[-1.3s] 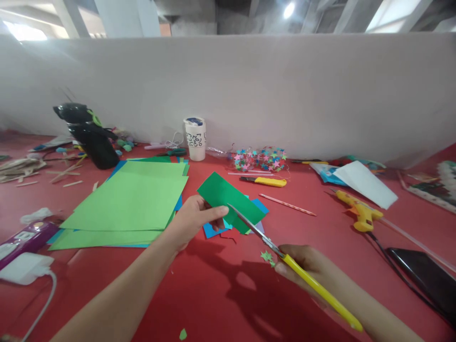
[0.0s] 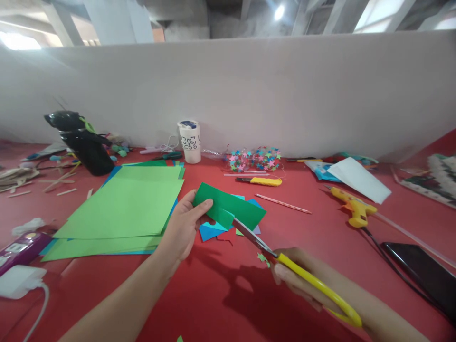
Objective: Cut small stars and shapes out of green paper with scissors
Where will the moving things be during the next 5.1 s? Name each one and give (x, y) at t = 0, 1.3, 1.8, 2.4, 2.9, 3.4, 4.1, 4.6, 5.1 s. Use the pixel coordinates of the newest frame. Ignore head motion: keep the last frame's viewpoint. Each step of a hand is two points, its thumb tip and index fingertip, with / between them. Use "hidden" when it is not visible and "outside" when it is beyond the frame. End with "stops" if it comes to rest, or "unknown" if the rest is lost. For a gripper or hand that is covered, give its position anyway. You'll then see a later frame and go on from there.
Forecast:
yellow-handled scissors: (285, 261) (282, 266) (263, 241) (228, 197) (280, 227) (286, 237) (288, 241) (287, 246) (294, 247)
larger dark green paper piece: (228, 208) (244, 205) (232, 193) (200, 190) (244, 235) (251, 246) (255, 239) (255, 244) (250, 252)
small dark green paper offcut: hidden hidden hidden (184, 194) (204, 195) stops
left hand: (215, 198)/(213, 194) (234, 220)/(234, 218) (223, 208)/(218, 207) (188, 189)/(181, 193) (247, 240)/(244, 234) (247, 245)/(248, 245) (255, 244)/(253, 250) (252, 243)/(245, 240) (262, 256)/(260, 263)
right hand: (269, 266)/(283, 285) (267, 263)/(279, 284) (238, 238)/(262, 255) (217, 207)/(218, 207) (261, 232)/(279, 248) (265, 239)/(274, 253) (266, 249)/(277, 259) (266, 252)/(276, 263) (265, 249)/(278, 265)

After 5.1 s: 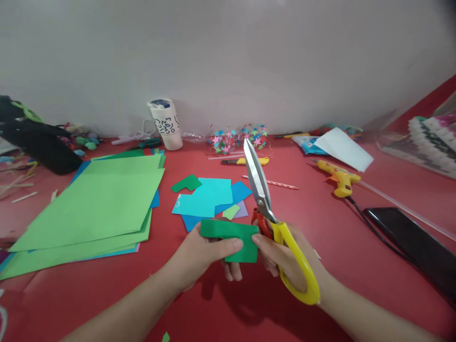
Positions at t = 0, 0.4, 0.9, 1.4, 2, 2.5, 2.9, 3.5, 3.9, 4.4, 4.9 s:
yellow-handled scissors: (279, 228) (270, 233) (267, 246) (263, 247) (263, 248) (262, 247) (261, 247) (265, 245) stops
larger dark green paper piece: (232, 238) (191, 198) (190, 196) (192, 197) (192, 197) (192, 198) (192, 198) (192, 198) (194, 204) stops
left hand: (245, 242)/(244, 248) (204, 200)/(197, 214) (202, 202)/(200, 211) (202, 203)/(201, 213) (203, 202)/(200, 215) (203, 202)/(199, 215) (203, 202)/(199, 214) (196, 195)/(196, 200) (195, 199)/(193, 209) (199, 199)/(201, 210) (200, 200)/(203, 207)
right hand: (248, 234)/(263, 248) (253, 247)/(260, 248) (249, 259)/(267, 262) (249, 260)/(270, 265) (245, 253)/(266, 265) (243, 254)/(266, 265) (245, 253)/(267, 264) (248, 251)/(269, 259) (256, 253)/(268, 263) (252, 257)/(265, 266) (251, 250)/(265, 266)

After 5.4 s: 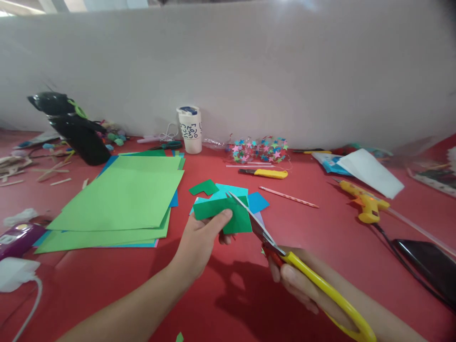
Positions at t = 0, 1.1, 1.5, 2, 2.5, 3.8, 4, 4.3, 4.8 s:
yellow-handled scissors: (292, 259) (293, 263) (286, 262) (286, 264) (285, 264) (285, 265) stops
larger dark green paper piece: (227, 213) (226, 214) (228, 212) (229, 212) (229, 212) (217, 185) (220, 186) stops
left hand: (231, 210)/(231, 219) (230, 210)/(229, 220) (231, 211)/(233, 225) (234, 210)/(236, 223) (233, 210)/(236, 221) (223, 199)/(219, 208) (223, 199)/(219, 210) (221, 201)/(216, 213) (222, 202)/(216, 212)
right hand: (281, 264)/(284, 282) (283, 269)/(292, 286) (274, 264)/(286, 286) (272, 260)/(278, 286) (271, 262)/(281, 287) (266, 264)/(284, 281) (265, 263)/(283, 281) (268, 267)/(287, 286) (278, 273)/(290, 290)

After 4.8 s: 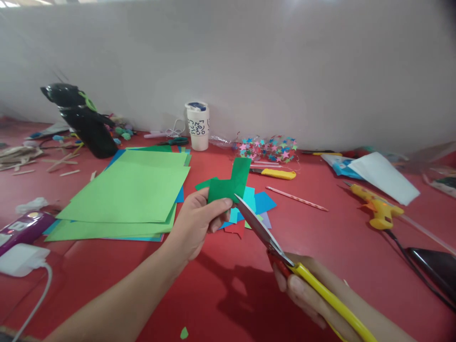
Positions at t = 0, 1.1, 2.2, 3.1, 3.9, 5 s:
larger dark green paper piece: (231, 185) (231, 187) (231, 187) (230, 194) (229, 196) (230, 190)
left hand: (232, 200)/(225, 210) (232, 200)/(221, 208) (230, 198)/(222, 211) (238, 202)/(228, 203) (240, 203)/(236, 210) (236, 200)/(224, 207)
right hand: (290, 275)/(298, 293) (280, 265)/(299, 282) (274, 264)/(296, 281) (288, 268)/(299, 286) (282, 265)/(285, 290) (277, 259)/(292, 277)

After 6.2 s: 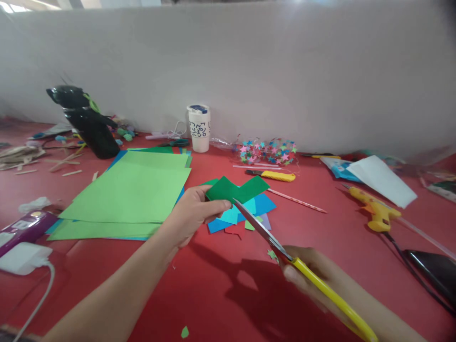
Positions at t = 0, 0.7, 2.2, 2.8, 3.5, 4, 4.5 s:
larger dark green paper piece: (235, 191) (233, 187) (246, 190) (247, 192) (246, 194) stops
left hand: (234, 202)/(224, 205) (237, 202)/(222, 208) (237, 202)/(224, 209) (237, 200)/(235, 208) stops
right hand: (283, 265)/(300, 279) (280, 266)/(292, 286) (282, 264)/(295, 282) (277, 266)/(291, 288) (280, 269)/(292, 287) (281, 265)/(294, 288) (280, 265)/(300, 284)

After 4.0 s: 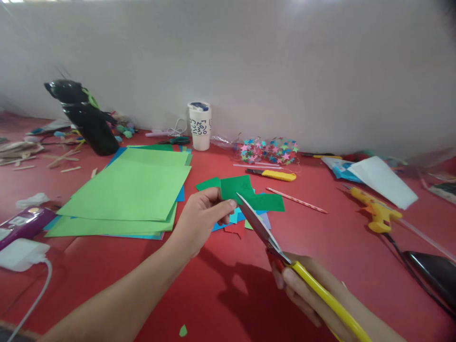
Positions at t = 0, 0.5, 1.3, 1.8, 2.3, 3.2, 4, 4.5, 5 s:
larger dark green paper piece: (247, 194) (247, 195) (246, 195) (246, 195) (246, 190) (243, 187) stops
right hand: (281, 265)/(293, 288) (280, 265)/(300, 284) (282, 265)/(298, 284) (281, 264)/(295, 288) (290, 265)/(296, 286) (287, 263)/(288, 290) (282, 263)/(290, 290) (280, 264)/(290, 289) (273, 261)/(290, 280)

